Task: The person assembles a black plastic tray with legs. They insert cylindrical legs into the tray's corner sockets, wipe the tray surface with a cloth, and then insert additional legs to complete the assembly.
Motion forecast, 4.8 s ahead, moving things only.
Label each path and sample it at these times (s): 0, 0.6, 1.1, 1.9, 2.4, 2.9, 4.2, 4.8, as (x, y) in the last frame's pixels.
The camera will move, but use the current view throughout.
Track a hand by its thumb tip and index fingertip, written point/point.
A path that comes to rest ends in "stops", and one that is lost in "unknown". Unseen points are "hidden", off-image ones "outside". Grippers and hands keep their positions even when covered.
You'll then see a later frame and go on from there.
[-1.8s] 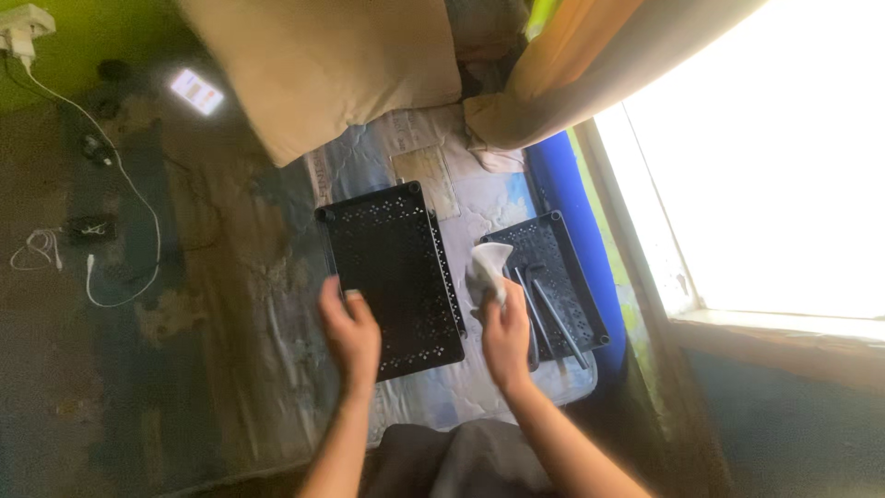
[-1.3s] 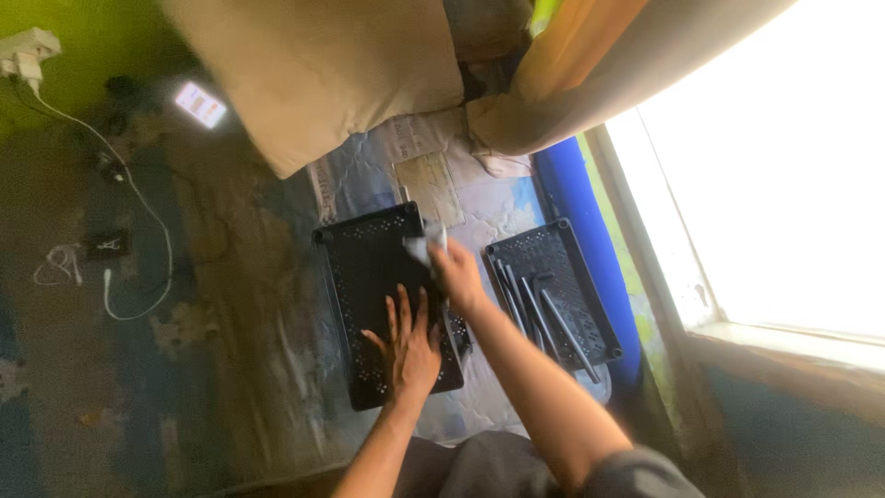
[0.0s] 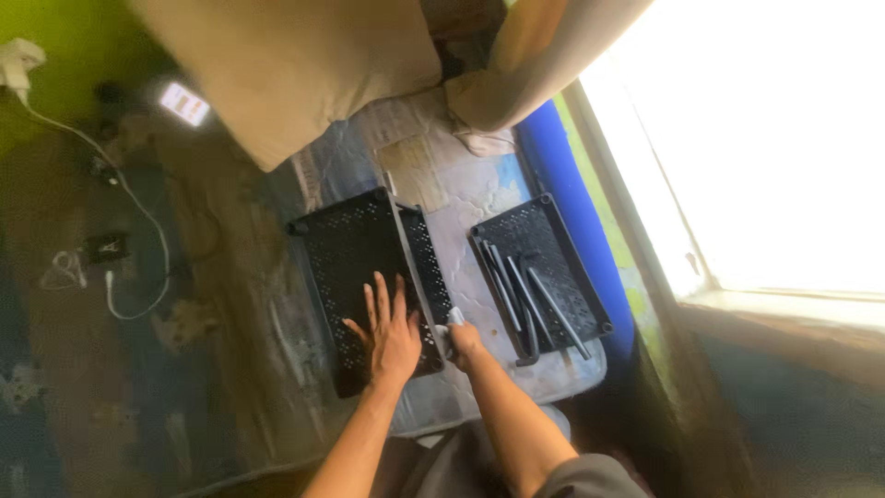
black perforated plastic tray rack: (359, 286) (336, 297) (344, 323) (327, 315) (346, 301) (366, 295) (380, 283) (412, 262)
light grey cloth: (448, 329) (429, 338) (443, 289) (446, 352) (471, 360) stops
black cylindrical leg: (507, 282) (507, 282) (507, 282) (507, 282) (507, 282) (527, 295) (409, 411) (433, 381)
left hand: (417, 313)/(398, 278) (402, 310)/(375, 285) (340, 363)/(350, 374) (375, 334)/(356, 318) (433, 323)/(393, 301) (410, 408)/(413, 402) (445, 348)/(454, 353) (474, 324)/(482, 320)
right hand: (445, 323)/(442, 321) (421, 373)/(420, 357) (441, 305)/(458, 262) (447, 362)/(456, 338) (501, 326)/(507, 318) (510, 281)/(519, 270) (444, 423)/(434, 403) (461, 397)/(469, 394)

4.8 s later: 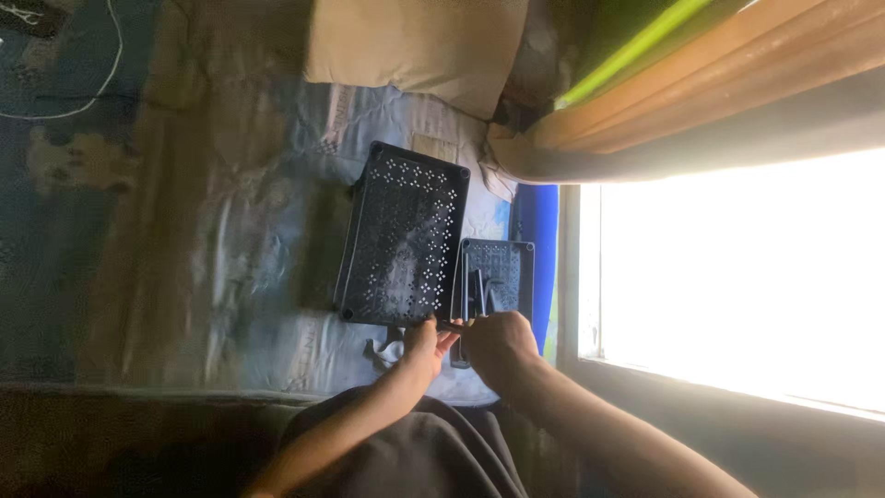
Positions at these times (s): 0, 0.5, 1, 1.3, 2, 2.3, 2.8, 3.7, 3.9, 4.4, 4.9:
black perforated plastic tray rack: (404, 238) (407, 231) (406, 234) (409, 232) (399, 232) (392, 229) (403, 233) (418, 230) stops
black cylindrical leg: (462, 328) (469, 321) (477, 329) (483, 321) (426, 329) (402, 340) (443, 336) (495, 325) (508, 325) (501, 333) (515, 314)
black cylindrical leg: (513, 334) (513, 334) (513, 334) (513, 334) (514, 319) (497, 322) (458, 375) (376, 321) (371, 314) (364, 317) (374, 312)
left hand: (432, 315)/(438, 316) (415, 308)/(436, 314) (415, 305)/(439, 313) (420, 301)/(441, 310) (422, 303)/(440, 322) (367, 319)/(371, 337) (310, 307)/(323, 303) (348, 289)/(369, 288) (355, 290)/(373, 291) (360, 295)/(379, 295) (365, 293)/(381, 300)
right hand: (482, 349)/(486, 350) (479, 353)/(482, 338) (470, 343)/(477, 333) (465, 333)/(473, 323) (501, 345)/(509, 337) (496, 343)/(503, 337) (478, 380)/(467, 397) (420, 345)/(404, 320) (408, 343)/(400, 315) (389, 347)/(386, 334) (399, 325)/(405, 327)

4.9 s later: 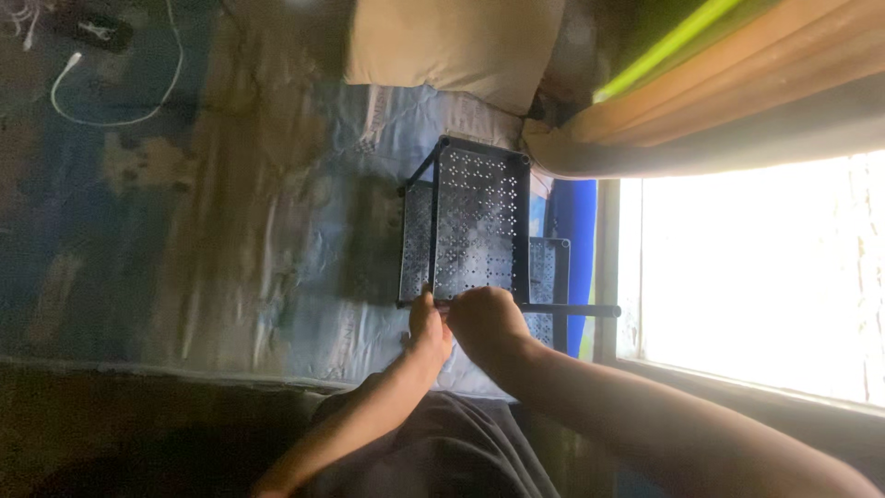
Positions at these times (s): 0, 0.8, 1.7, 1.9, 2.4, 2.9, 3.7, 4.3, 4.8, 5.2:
black perforated plastic tray rack: (478, 225) (491, 230) (478, 229) (470, 228) (438, 220) (424, 249) (422, 229) (450, 232) (455, 228) (457, 227)
black cylindrical leg: (571, 310) (559, 321) (537, 319) (524, 321) (535, 232) (492, 169) (423, 85) (442, 103) (455, 96) (461, 96)
black cylindrical leg: (449, 303) (475, 302) (427, 307) (407, 306) (456, 316) (518, 278) (505, 195) (534, 153) (555, 147) (560, 145)
black cylindrical leg: (548, 299) (548, 299) (548, 299) (548, 299) (548, 299) (548, 299) (544, 298) (556, 322) (548, 339) (540, 331)
left hand: (424, 287)/(439, 294) (469, 309)/(467, 318) (419, 289)/(439, 290) (401, 286)/(396, 290) (409, 272)/(385, 273) (363, 285)/(342, 296) (399, 308)/(391, 302) (459, 326)/(453, 315) (461, 309)/(460, 314) (469, 313)/(468, 316)
right hand: (470, 316)/(476, 319) (467, 324)/(467, 314) (401, 399)/(390, 379) (476, 326)/(474, 327) (520, 253)/(518, 238) (518, 199)/(502, 201) (521, 325)/(529, 326) (532, 365)/(540, 342) (550, 383)/(539, 349) (545, 364)/(532, 341)

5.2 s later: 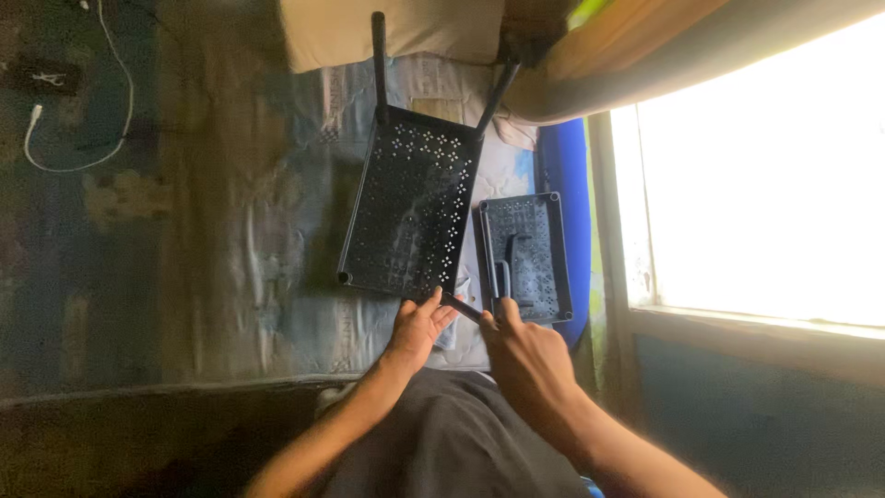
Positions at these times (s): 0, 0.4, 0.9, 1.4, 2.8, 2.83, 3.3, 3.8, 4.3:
black perforated plastic tray rack: (412, 206) (413, 209) (396, 206) (400, 209) (417, 209) (416, 207) (403, 210) (439, 194) (481, 186)
black cylindrical leg: (380, 66) (411, 63) (352, 59) (360, 65) (379, 70) (378, 67) (335, 74) (341, 72) (389, 69)
black cylindrical leg: (496, 95) (518, 112) (469, 84) (478, 88) (498, 100) (498, 99) (467, 83) (471, 61) (527, 67)
black cylindrical leg: (467, 310) (455, 312) (417, 303) (437, 286) hidden hidden hidden (452, 283) (478, 297)
left hand: (437, 292)/(439, 295) (434, 295)/(433, 294) (428, 281)/(435, 286) (396, 284)/(423, 290) (430, 275)/(442, 279) (429, 276)/(440, 279) (445, 310)/(431, 299) (421, 272)/(449, 269) (440, 280)/(455, 295)
right hand: (501, 337)/(489, 314) (470, 325)/(461, 310) (420, 288)/(418, 293) (452, 259)/(435, 266) (420, 284)/(393, 273) (427, 279)/(403, 266) (451, 291)/(446, 271) (489, 302)/(492, 291) (477, 298)/(488, 296)

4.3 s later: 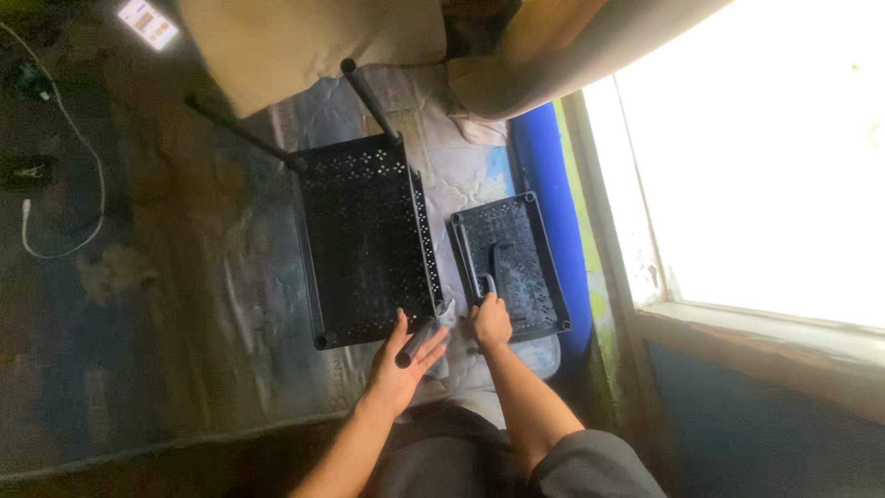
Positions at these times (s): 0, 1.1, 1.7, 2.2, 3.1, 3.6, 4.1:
light grey cloth: (440, 346) (440, 346) (414, 356) (370, 324) (348, 326) (377, 345) (384, 429)
black cylindrical leg: (470, 266) (368, 376) (301, 402) (338, 370) (340, 382) (354, 329) (261, 304)
left hand: (398, 316)/(425, 323) (378, 369)/(387, 352) (303, 364)/(312, 353) (357, 375)/(349, 351) (240, 369)/(270, 310) (352, 297)/(362, 280) (224, 254)/(268, 229)
right hand: (474, 308)/(487, 303) (425, 403)/(424, 390) (416, 361)/(422, 342) (350, 323)/(350, 301) (336, 331)/(338, 327) (354, 342)/(353, 322) (361, 417)/(355, 414)

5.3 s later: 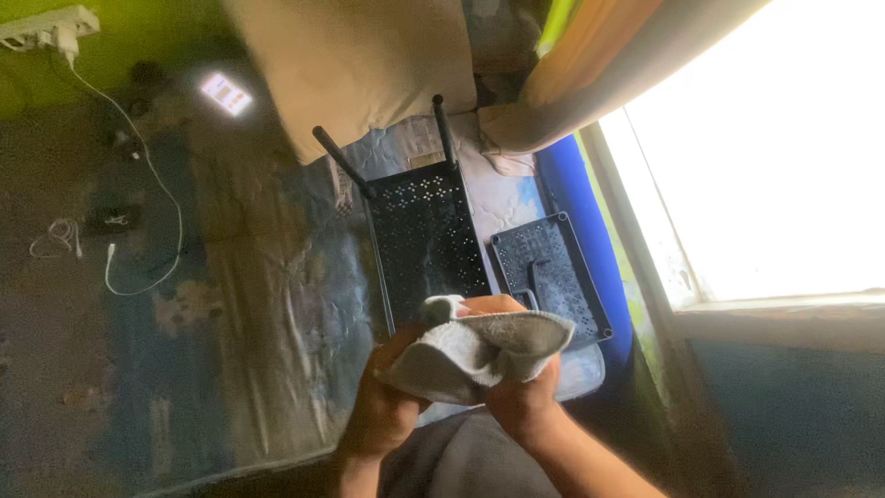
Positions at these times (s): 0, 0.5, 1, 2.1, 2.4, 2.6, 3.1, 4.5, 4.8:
light grey cloth: (473, 353) (471, 334) (496, 315) (480, 344) (478, 350) (458, 373) (463, 359) (457, 261) (457, 261)
black cylindrical leg: (431, 326) (436, 324) (437, 315) (455, 305) (457, 293) (430, 285) (439, 244) (429, 349) (443, 333)
left hand: (434, 357)/(448, 332) (442, 356)/(433, 342) (452, 348)/(437, 340) (470, 313)/(465, 297) (470, 307)/(468, 277) (433, 281)/(438, 254) (456, 295)/(464, 269) (421, 335)/(430, 338) (446, 342)/(457, 335)
right hand: (526, 332)/(464, 311) (463, 329)/(462, 294) (461, 310)/(454, 289) (431, 358)/(442, 340) (446, 358)/(445, 346) (434, 386)/(427, 361) (436, 371)/(430, 369) (489, 360)/(506, 321) (465, 377)/(486, 323)

